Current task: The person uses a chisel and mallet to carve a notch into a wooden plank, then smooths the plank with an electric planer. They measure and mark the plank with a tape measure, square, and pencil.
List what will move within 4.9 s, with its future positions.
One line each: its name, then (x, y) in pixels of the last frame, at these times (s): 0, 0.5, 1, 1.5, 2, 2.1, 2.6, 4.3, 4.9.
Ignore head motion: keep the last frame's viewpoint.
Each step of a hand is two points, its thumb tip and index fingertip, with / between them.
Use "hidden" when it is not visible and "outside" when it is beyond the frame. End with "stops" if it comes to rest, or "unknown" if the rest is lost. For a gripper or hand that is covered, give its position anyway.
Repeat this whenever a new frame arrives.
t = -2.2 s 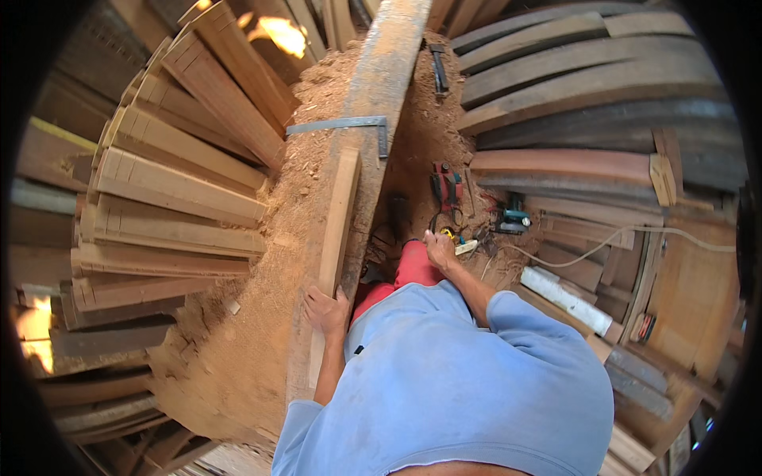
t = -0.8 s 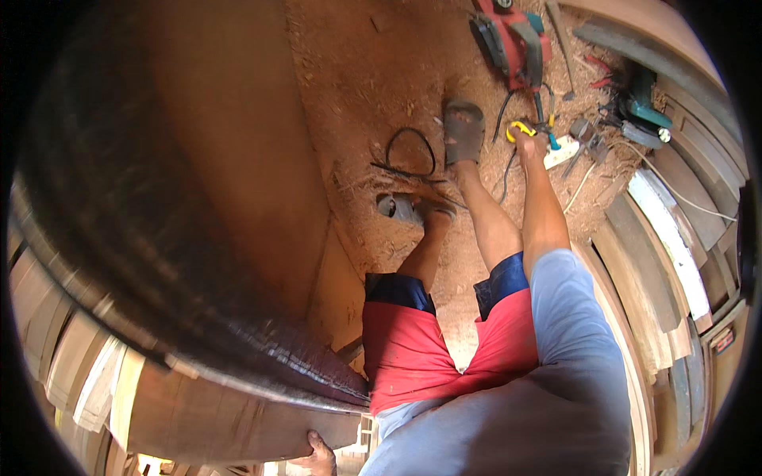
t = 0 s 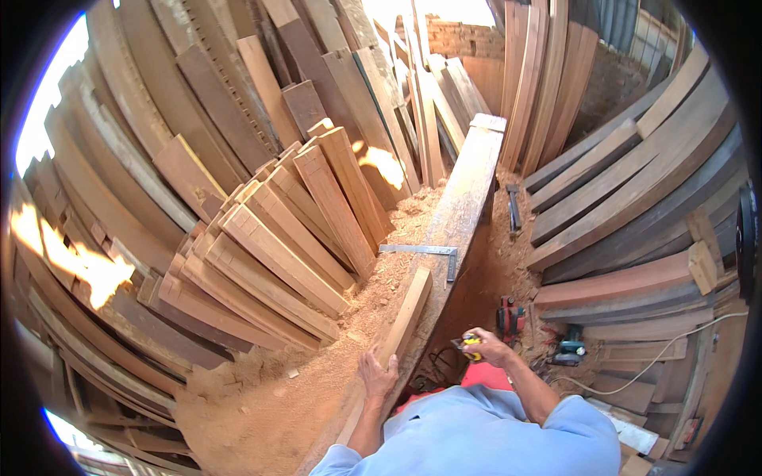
yellow tape measure: (472, 346) (425, 368) (426, 347) (411, 302) (414, 299) (413, 301) (411, 302) (424, 270) (436, 253)
black pencil: (460, 344) (442, 332) (424, 319) (412, 275) (414, 276) (413, 276) (412, 278) hidden hidden
left hand: (399, 356)/(377, 344) (424, 364)/(421, 366) (413, 373)/(411, 373) (357, 416)/(344, 409) (373, 387)/(371, 383) (372, 388)/(369, 384) (371, 386)/(370, 385) (371, 395)/(368, 393) (369, 404)/(366, 403)
right hand: (466, 352)/(467, 340) (424, 377)/(427, 361) (429, 341)/(426, 331) (416, 301)/(419, 291) (418, 302)/(421, 293) (417, 303)/(419, 294) (415, 305)/(417, 293) (432, 276)/(433, 263) (450, 259)/(447, 253)

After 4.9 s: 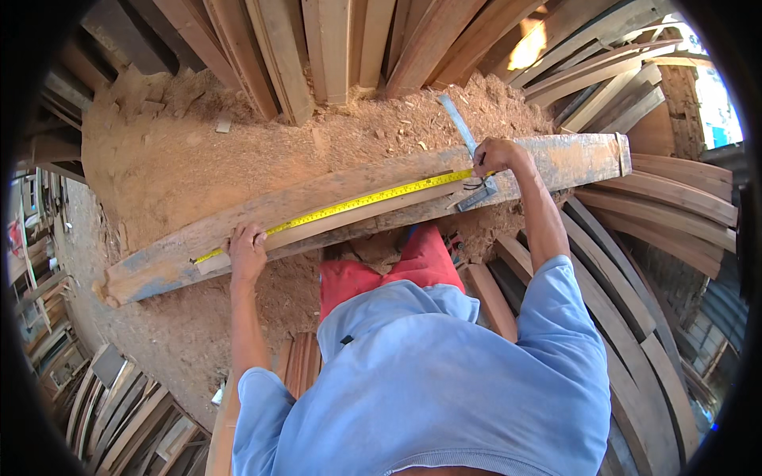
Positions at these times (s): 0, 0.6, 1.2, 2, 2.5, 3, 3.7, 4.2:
yellow tape measure: (480, 170) (463, 171) (460, 169) (460, 170) (460, 170) (465, 171) (496, 178) (514, 188)
black pencil: hidden (493, 163) (452, 200) (451, 199) (450, 198) (479, 186) (480, 194) hidden
left hand: (263, 235)/(260, 233) (257, 237)/(254, 235) (255, 236)/(252, 234) (254, 236)/(252, 234) (254, 236)/(252, 234) (255, 237)/(252, 234) (392, 176)/(390, 165) (380, 214)/(377, 174)
right hand: (475, 177)/(478, 166) (478, 149)/(479, 142) (434, 195)/(436, 189) (432, 194)/(434, 190) (433, 194)/(434, 189) (460, 176)/(455, 160) (481, 182)/(481, 168) (509, 180)/(508, 180)

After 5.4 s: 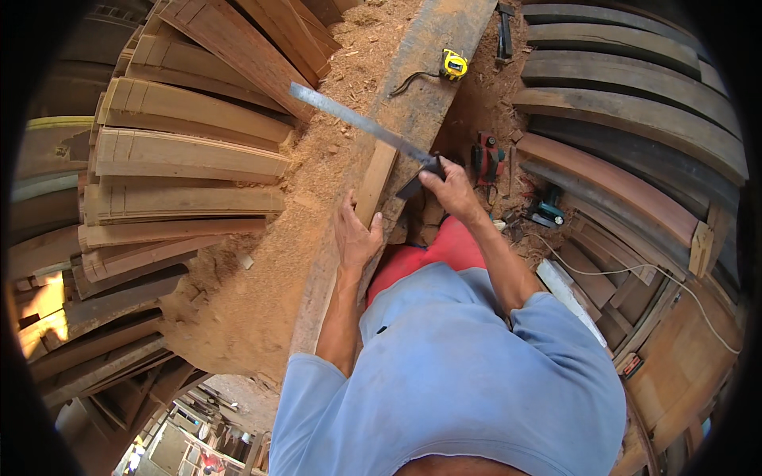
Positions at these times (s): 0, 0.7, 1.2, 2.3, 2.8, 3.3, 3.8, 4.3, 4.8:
metal try square: (383, 134) (346, 171) stops
black pencil: hidden (398, 183) (402, 182) (403, 181) (424, 171) (414, 170) (404, 178) (402, 174) (413, 179)
left hand: (379, 219)/(350, 192) (388, 216)/(385, 181) (390, 213)/(387, 180) (392, 210)/(388, 179) stops
right hand: (421, 176)/(420, 173) (387, 198)/(393, 198) (387, 194)/(395, 195) (389, 193)/(397, 194) (414, 174)/(419, 179) (405, 170)/(404, 163) (398, 180)/(393, 171) (396, 176)/(392, 166) (403, 179)/(399, 173)

